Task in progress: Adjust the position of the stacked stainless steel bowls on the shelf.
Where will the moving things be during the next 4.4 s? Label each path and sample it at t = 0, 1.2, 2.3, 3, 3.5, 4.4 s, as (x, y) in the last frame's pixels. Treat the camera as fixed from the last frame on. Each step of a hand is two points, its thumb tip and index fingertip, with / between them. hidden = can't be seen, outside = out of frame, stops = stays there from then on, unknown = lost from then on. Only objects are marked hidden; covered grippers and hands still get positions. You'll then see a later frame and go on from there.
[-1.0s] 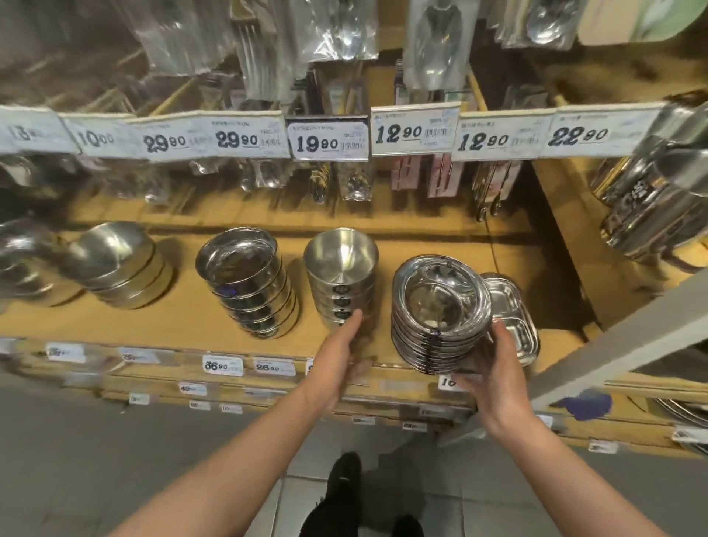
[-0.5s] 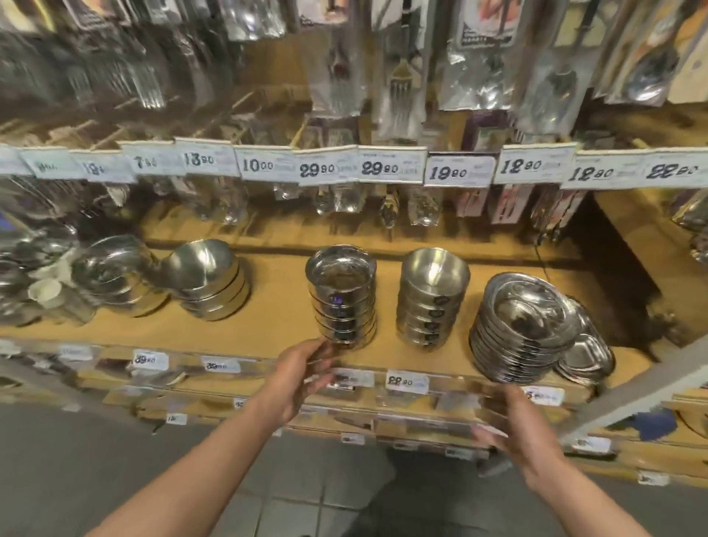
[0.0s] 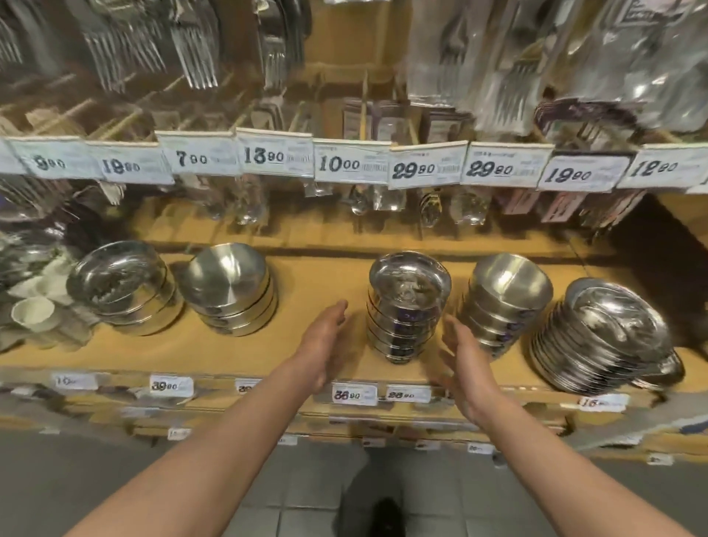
stack of polished steel bowls: (406, 304) (350, 271) (339, 271) stops
stack of small brushed steel bowls: (503, 301) (503, 301) (503, 301) (503, 301) (499, 297) (453, 269)
left hand: (345, 301)/(358, 310) (315, 264)/(336, 274) (305, 282)/(326, 289) (446, 314)/(449, 318) (458, 295)/(472, 303) (420, 267)/(432, 271)
right hand: (451, 319)/(442, 317) (379, 276)/(356, 280) (390, 289)/(384, 285) (538, 345)/(511, 338) (530, 308)/(505, 304) (481, 278)/(463, 272)

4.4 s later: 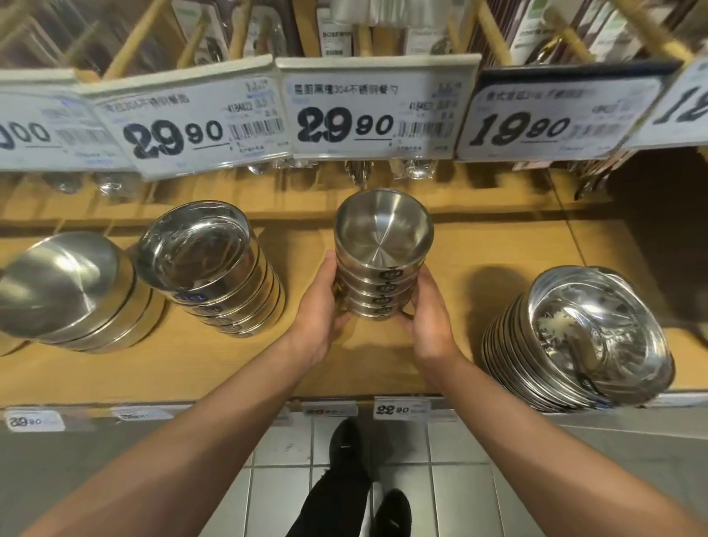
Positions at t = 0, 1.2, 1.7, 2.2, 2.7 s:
stack of shallow rimmed steel bowls: (575, 339) (554, 332) (522, 290) (513, 258) (510, 259)
left hand: (337, 252)/(358, 253) (508, 316)/(513, 315) (483, 270)/(503, 280) (477, 238)/(492, 243) (476, 241)/(486, 248)
right hand: (419, 264)/(400, 252) (661, 359)/(616, 344) (604, 299)/(566, 289) (584, 262)/(551, 255) (584, 264)/(544, 260)

